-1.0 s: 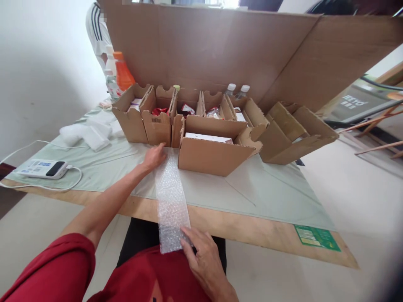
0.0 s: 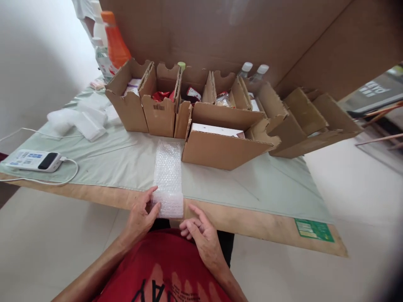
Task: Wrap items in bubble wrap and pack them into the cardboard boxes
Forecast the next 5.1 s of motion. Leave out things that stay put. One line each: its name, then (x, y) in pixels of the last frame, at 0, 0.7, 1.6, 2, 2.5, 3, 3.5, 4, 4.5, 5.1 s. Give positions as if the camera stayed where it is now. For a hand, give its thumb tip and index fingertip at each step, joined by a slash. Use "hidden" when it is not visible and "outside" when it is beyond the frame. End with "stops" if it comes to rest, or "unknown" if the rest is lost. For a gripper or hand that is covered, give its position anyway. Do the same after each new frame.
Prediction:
bubble wrap strip: (169, 180) (167, 179) (166, 177) (165, 173) (165, 179) (164, 176) (167, 182) (167, 191) (170, 186) (167, 190)
left hand: (157, 202)/(156, 188) (157, 203)/(157, 188) (157, 204)/(162, 199) (157, 195)/(160, 187) (156, 204)/(162, 200) (157, 202)/(162, 194) (158, 193)/(162, 188) (156, 202)/(164, 198) (159, 199)/(165, 190) (162, 192)/(162, 182)
right hand: (187, 218)/(185, 207) (175, 219)/(166, 208) (177, 211)/(171, 198) (178, 208)/(172, 199) (175, 202)/(167, 197) (178, 199)/(171, 194) (179, 205)/(175, 193) (179, 202)/(171, 201) (180, 198)/(176, 190) (181, 194)/(177, 188)

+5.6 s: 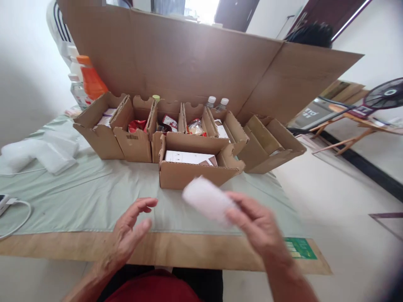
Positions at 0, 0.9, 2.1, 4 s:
bubble wrap strip: (209, 201) (221, 162) (269, 187) (269, 187)
open cardboard box holding a white carton: (197, 163) (197, 163) (229, 171) (274, 192)
left hand: (151, 218)/(156, 205) (155, 211)/(160, 207) (180, 198)/(167, 171) (248, 232)/(245, 202)
right hand: (223, 207)/(214, 198) (224, 160)/(217, 161) (257, 200)/(257, 176) unknown

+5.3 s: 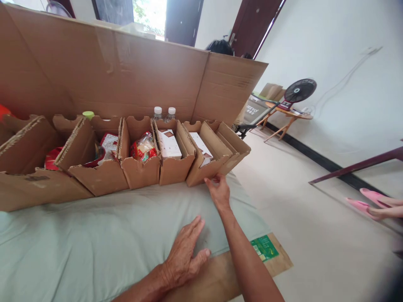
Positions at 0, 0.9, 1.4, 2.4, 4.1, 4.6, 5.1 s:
open cardboard box holding a white carton: (207, 154) (197, 135) stops
open cardboard box holding a white carton: (174, 152) (177, 175) (221, 238) (142, 196) stops
left hand: (205, 251)/(204, 222) (177, 244)/(178, 225) (172, 251)/(165, 211) (87, 252)/(77, 223) outside outside outside
right hand: (205, 177)/(212, 176) (194, 194)/(188, 192) (254, 300)/(255, 264) (163, 230)/(175, 211) unknown

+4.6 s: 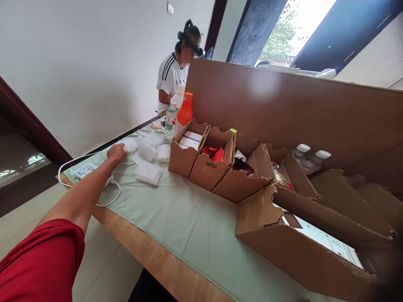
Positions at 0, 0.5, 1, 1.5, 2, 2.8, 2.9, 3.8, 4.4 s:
open cardboard box holding a white carton: (312, 242) (312, 242) (312, 242) (312, 242) (312, 242) (312, 242) (312, 242) (312, 242) (377, 284)
bubble wrap strip: (128, 145) (170, 210) outside outside outside outside outside outside outside
left hand: (133, 142)/(128, 140) (158, 203)/(160, 206) (249, 296)/(247, 250) outside (205, 241)/(205, 224) (205, 282)/(217, 265) (206, 283)/(217, 266) (244, 251)/(238, 219) unknown

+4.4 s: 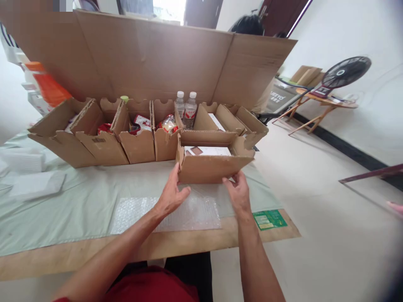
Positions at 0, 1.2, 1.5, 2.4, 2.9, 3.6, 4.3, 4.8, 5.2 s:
bubble wrap strip: (166, 214) (163, 220) (124, 227) (131, 212) (137, 204) (137, 201) (135, 202) stops
right hand: (224, 179)/(231, 169) (202, 210)/(201, 209) (156, 172)/(153, 171) (155, 241)/(148, 236) (154, 223)/(158, 207) (156, 230)/(146, 229) (152, 224)/(143, 220) (151, 221)/(143, 214) (148, 217)/(142, 206)

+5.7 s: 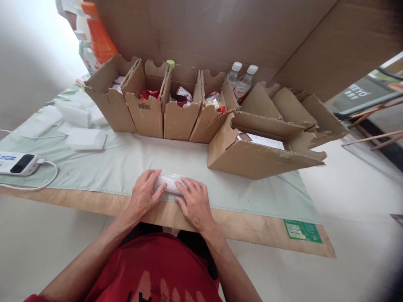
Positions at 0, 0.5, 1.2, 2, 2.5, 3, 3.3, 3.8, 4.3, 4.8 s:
open cardboard box holding a white carton: (263, 146) (263, 146) (263, 146) (263, 146) (263, 146) (259, 163) (215, 140) (216, 108) (264, 174) (267, 165)
bubble wrap strip: (169, 184) (174, 196) (336, 140) (298, 150) (305, 155) (305, 155) (305, 155) (305, 155) (305, 155) hidden
left hand: (162, 184)/(162, 173) (168, 192)/(160, 174) (180, 190)/(179, 178) (181, 195)/(184, 186) (200, 182)/(198, 162) (217, 179)/(209, 158) (188, 160)/(180, 146) (187, 145)/(173, 120) (229, 163)/(225, 144) (239, 188)/(233, 167)
right hand: (177, 195)/(175, 182) (183, 210)/(187, 188) (351, 152)/(340, 146) (306, 153)/(296, 157) (374, 162)/(360, 152) (288, 188)/(288, 172) (272, 166)/(277, 138) (277, 151)/(288, 116) (279, 215)/(298, 201) (262, 196)/(258, 191)

